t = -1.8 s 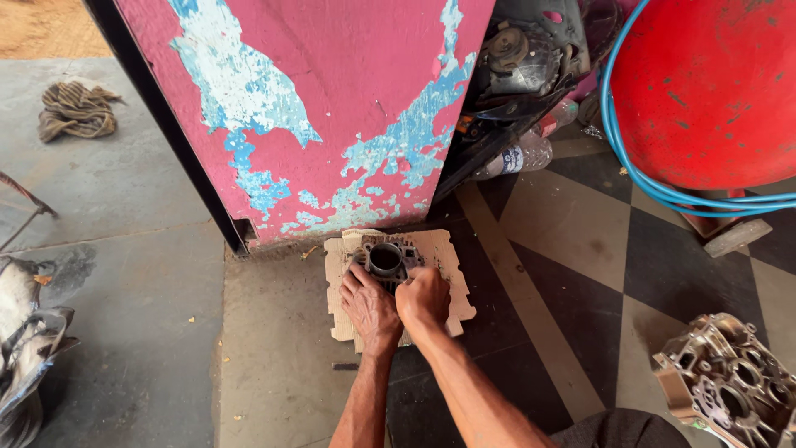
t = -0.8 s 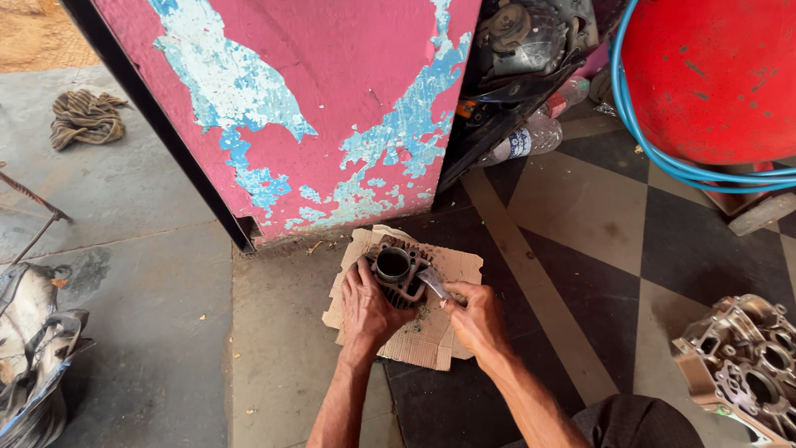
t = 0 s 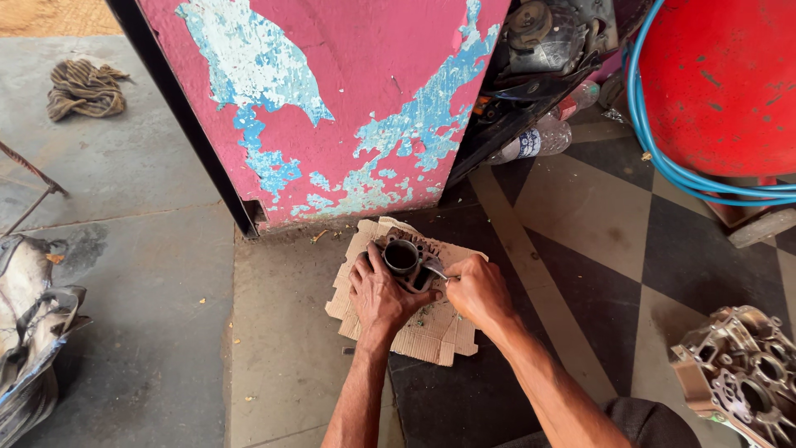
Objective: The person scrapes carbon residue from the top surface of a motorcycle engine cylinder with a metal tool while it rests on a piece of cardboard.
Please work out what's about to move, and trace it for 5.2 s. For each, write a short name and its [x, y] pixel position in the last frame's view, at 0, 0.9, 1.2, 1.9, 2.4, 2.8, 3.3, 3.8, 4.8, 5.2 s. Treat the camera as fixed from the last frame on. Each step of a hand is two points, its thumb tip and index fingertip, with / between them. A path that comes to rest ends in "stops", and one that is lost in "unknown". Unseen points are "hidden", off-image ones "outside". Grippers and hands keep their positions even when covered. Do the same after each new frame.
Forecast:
flat metal scraper: [440, 271] [433, 270] [429, 279] [471, 267] [447, 276] [448, 269] [445, 270] [493, 281] [434, 267] [462, 243]
left hand: [438, 299]/[368, 244] [423, 279]/[370, 251] [423, 282]/[369, 248] [430, 294]/[371, 244] [420, 301]/[375, 240] [420, 301]/[377, 239] stops
right hand: [457, 288]/[449, 278] [442, 277]/[439, 266] [430, 283]/[430, 271] [476, 282]/[472, 267] [456, 291]/[453, 277] [458, 282]/[453, 272] [457, 285]/[452, 275] [493, 271]/[487, 265] [444, 296]/[441, 274] [457, 263]/[459, 241]

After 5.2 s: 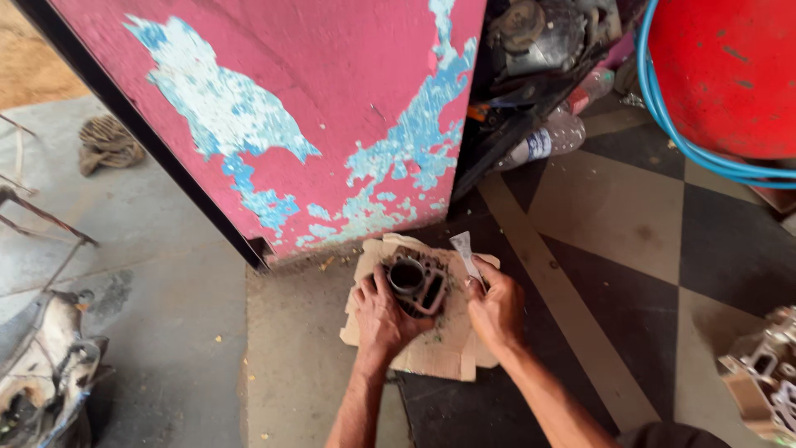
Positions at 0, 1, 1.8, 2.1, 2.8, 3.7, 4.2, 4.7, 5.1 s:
flat metal scraper: [469, 260] [440, 296] [436, 287] [443, 297] [439, 293] [458, 290] [442, 282] [435, 279] [446, 282]
left hand: [432, 319]/[379, 265] [435, 316]/[375, 260] [434, 316]/[372, 260] [427, 321]/[373, 260] [431, 316]/[371, 263] [436, 303]/[369, 266] stops
right hand: [465, 281]/[465, 258] [453, 319]/[447, 297] [444, 310]/[438, 287] [454, 317]/[448, 290] [456, 309]/[450, 308] [463, 302]/[462, 288] [460, 295]/[452, 286] [450, 294]/[446, 279] [452, 296]/[451, 281]

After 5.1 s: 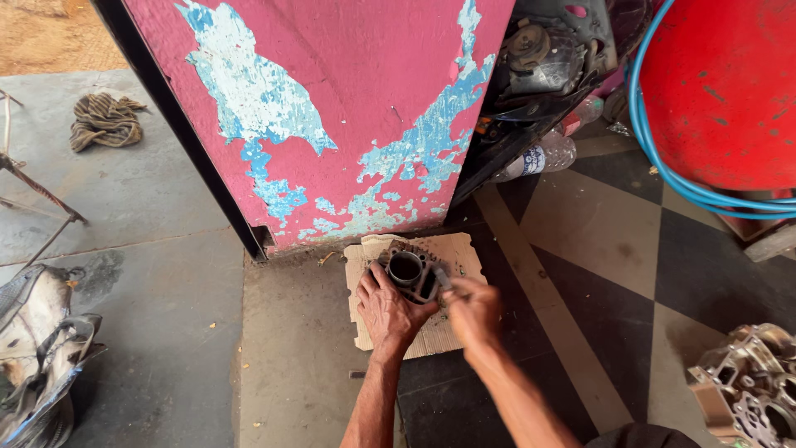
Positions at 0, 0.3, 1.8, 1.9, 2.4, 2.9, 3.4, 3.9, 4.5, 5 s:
flat metal scraper: [445, 284] [454, 290] [433, 294] [446, 289] [445, 295] [430, 266] [437, 284] [468, 297] [446, 311] [441, 300]
left hand: [438, 301]/[374, 264] [438, 298]/[375, 262] [428, 304]/[372, 260] [436, 301]/[371, 263] [435, 305]/[377, 262] [427, 299]/[376, 260] [433, 303]/[375, 261] [424, 312]/[365, 252] [436, 310]/[361, 278] [438, 313]/[361, 271]
right hand: [451, 297]/[450, 283] [463, 306]/[459, 290] [428, 305]/[435, 285] [440, 309]/[450, 292] [450, 315]/[449, 292] [442, 300]/[437, 274] [446, 312]/[442, 286] [478, 321]/[473, 304] [454, 337]/[453, 315] [463, 315]/[451, 299]

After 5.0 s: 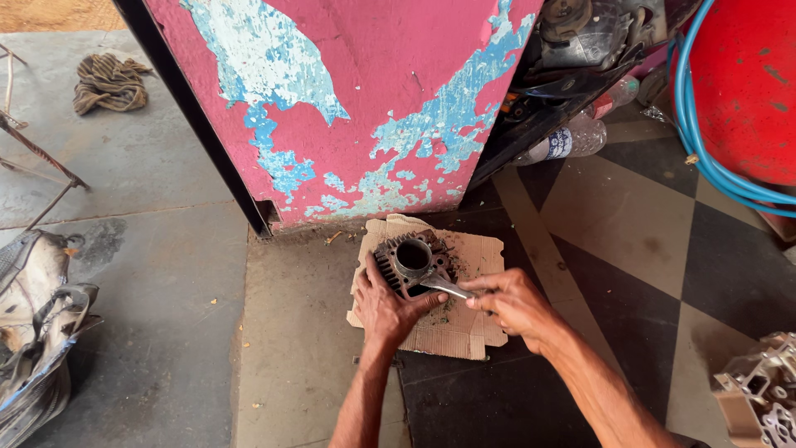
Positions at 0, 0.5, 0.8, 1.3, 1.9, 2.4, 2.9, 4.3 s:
finned metal engine cylinder: [413, 265] [413, 265] [412, 267] [412, 264] [412, 264] [414, 264] [416, 263] [400, 252]
flat metal scraper: [450, 289] [455, 286] [452, 285] [454, 288] [454, 294] [492, 292] [488, 283] [443, 275]
left hand: [446, 302]/[366, 253] [444, 305]/[371, 253] [443, 306]/[369, 254] [443, 306]/[368, 253] [445, 306]/[368, 253] [440, 307]/[370, 248] [451, 286]/[373, 257] [429, 283]/[360, 239]
right hand: [472, 306]/[461, 288] [477, 299]/[463, 285] [477, 295]/[461, 283] [475, 300]/[464, 287] [473, 310]/[463, 295] [507, 313]/[501, 295] [502, 306]/[496, 288] [466, 285]/[449, 267]

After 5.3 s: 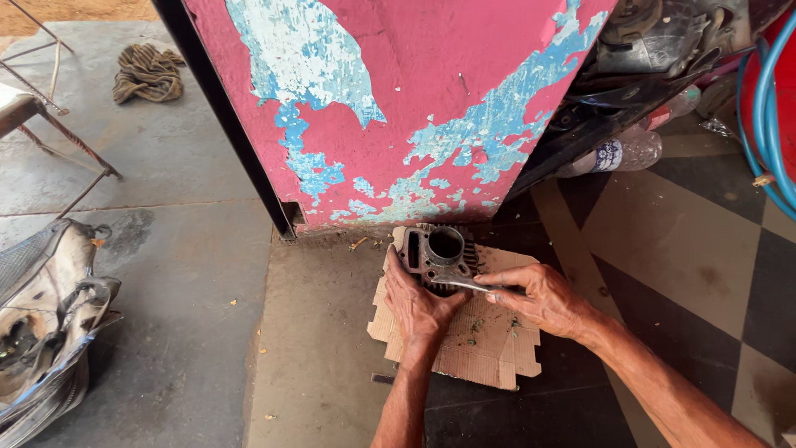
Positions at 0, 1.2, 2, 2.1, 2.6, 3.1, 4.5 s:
flat metal scraper: [469, 285] [456, 277] [465, 287] [464, 283] [454, 282] [481, 292] [448, 269]
right hand: [486, 300]/[477, 284] [478, 286]/[466, 273] [483, 309]/[477, 287] [483, 304]/[476, 285] [464, 288]/[461, 274] [496, 310]/[485, 298] [477, 300]/[466, 271]

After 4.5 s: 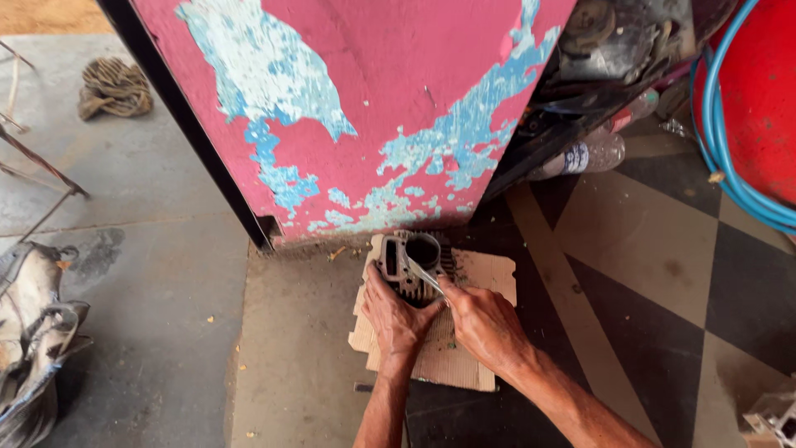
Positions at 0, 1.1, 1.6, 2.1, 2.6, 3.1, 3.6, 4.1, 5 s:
right hand: [455, 305]/[443, 278] [451, 301]/[442, 283] [458, 304]/[445, 280] [442, 294]/[435, 281] [450, 302]/[440, 279] [447, 303]/[440, 276] [457, 306]/[445, 280] [451, 309]/[442, 288] [450, 308]/[440, 279]

